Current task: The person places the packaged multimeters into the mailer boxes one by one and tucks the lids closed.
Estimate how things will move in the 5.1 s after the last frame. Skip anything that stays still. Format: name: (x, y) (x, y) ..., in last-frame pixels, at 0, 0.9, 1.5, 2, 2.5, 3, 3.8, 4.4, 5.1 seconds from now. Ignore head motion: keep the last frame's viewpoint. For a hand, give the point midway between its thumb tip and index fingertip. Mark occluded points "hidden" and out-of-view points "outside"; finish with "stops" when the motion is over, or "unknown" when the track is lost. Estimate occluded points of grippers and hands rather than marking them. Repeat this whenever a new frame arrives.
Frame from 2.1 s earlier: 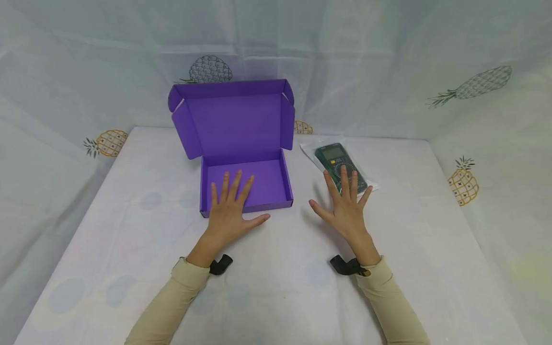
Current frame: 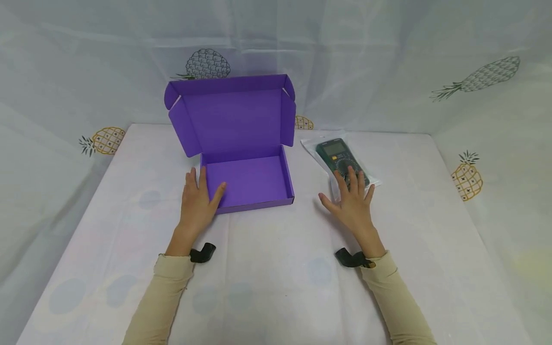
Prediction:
left hand: (212, 176) (201, 176) stops
right hand: (331, 185) (341, 176) (344, 170) (346, 166) (348, 165) (348, 166) (354, 164) (355, 166) (355, 169)

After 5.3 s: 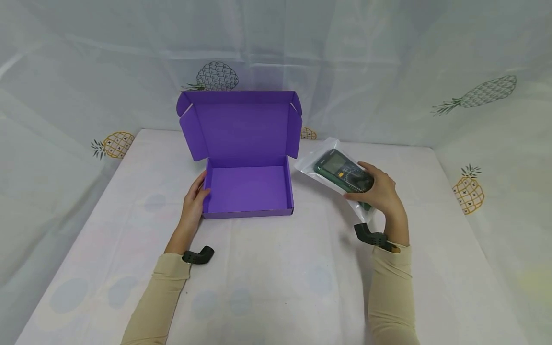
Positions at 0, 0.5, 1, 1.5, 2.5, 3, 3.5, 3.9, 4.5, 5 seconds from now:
green multimeter in plastic bag: (345, 173) (345, 175) (343, 176) (342, 177) (340, 180) (340, 180) (337, 181) (326, 185) (317, 187) (307, 189)
right hand: (357, 179) (357, 181) (356, 182) (355, 184) (353, 187) (354, 188) (350, 190) (339, 193) (329, 195) (319, 195)

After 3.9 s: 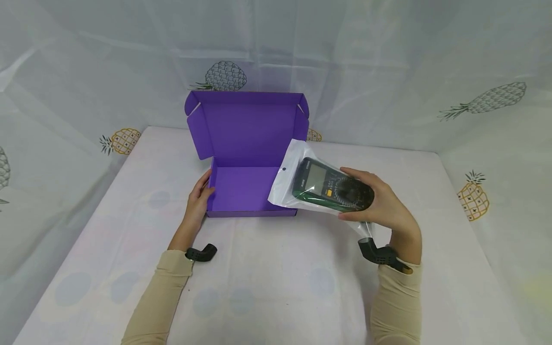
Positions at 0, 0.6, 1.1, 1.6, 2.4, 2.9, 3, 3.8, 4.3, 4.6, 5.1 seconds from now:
green multimeter in plastic bag: (331, 187) (323, 189) (312, 190) (302, 192) (284, 200) (281, 200) (281, 200) (274, 194) (268, 191) (266, 189) (259, 185)
right hand: (345, 194) (335, 196) (324, 197) (313, 199) (295, 205) (291, 205) (291, 204) (285, 198) (279, 195) (276, 192) (270, 189)

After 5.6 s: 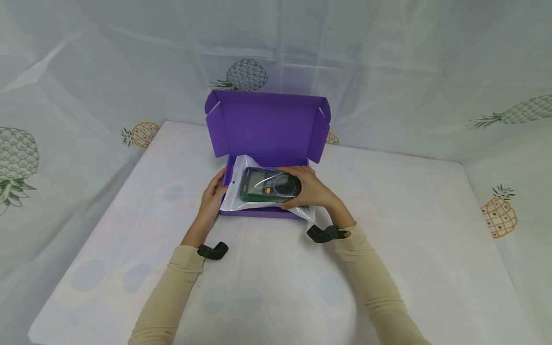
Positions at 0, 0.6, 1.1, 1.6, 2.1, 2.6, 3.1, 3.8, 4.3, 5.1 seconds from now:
right hand: (281, 189) (276, 189) (276, 188) (275, 187) (276, 187) (272, 188) (271, 191) (271, 192) (270, 192) (267, 187)

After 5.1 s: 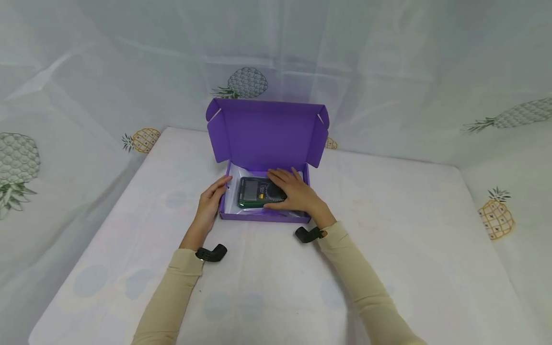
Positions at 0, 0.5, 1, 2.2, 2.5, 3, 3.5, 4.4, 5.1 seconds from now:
purple cardboard mailer box: (267, 163) (267, 165) (267, 165) (268, 163) (267, 163) (268, 164) (268, 170) stops
left hand: (226, 182) (211, 171) (201, 153) (214, 133) (215, 133) (214, 133) (208, 141) (205, 134) (211, 139)
right hand: (267, 191) (270, 183) (294, 169) (335, 138) (328, 139) (325, 141) (330, 149) (335, 138) (329, 144)

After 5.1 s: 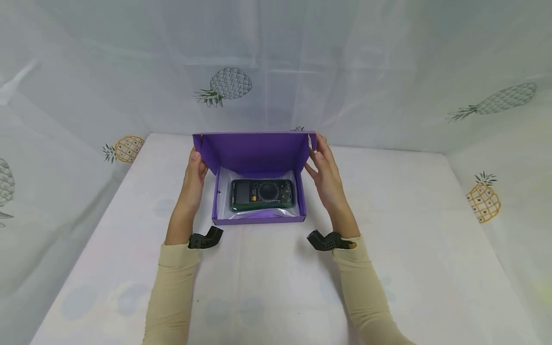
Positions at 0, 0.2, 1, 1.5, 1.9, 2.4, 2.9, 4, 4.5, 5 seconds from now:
purple cardboard mailer box: (257, 175) (258, 177) (260, 181) (259, 184) (259, 186) (259, 188) stops
left hand: (195, 142) (196, 144) (199, 155) (194, 163) (198, 165) (199, 166) unknown
right hand: (317, 141) (318, 144) (318, 154) (321, 160) (320, 163) (319, 169) (317, 176) (316, 188) (315, 193) (314, 201)

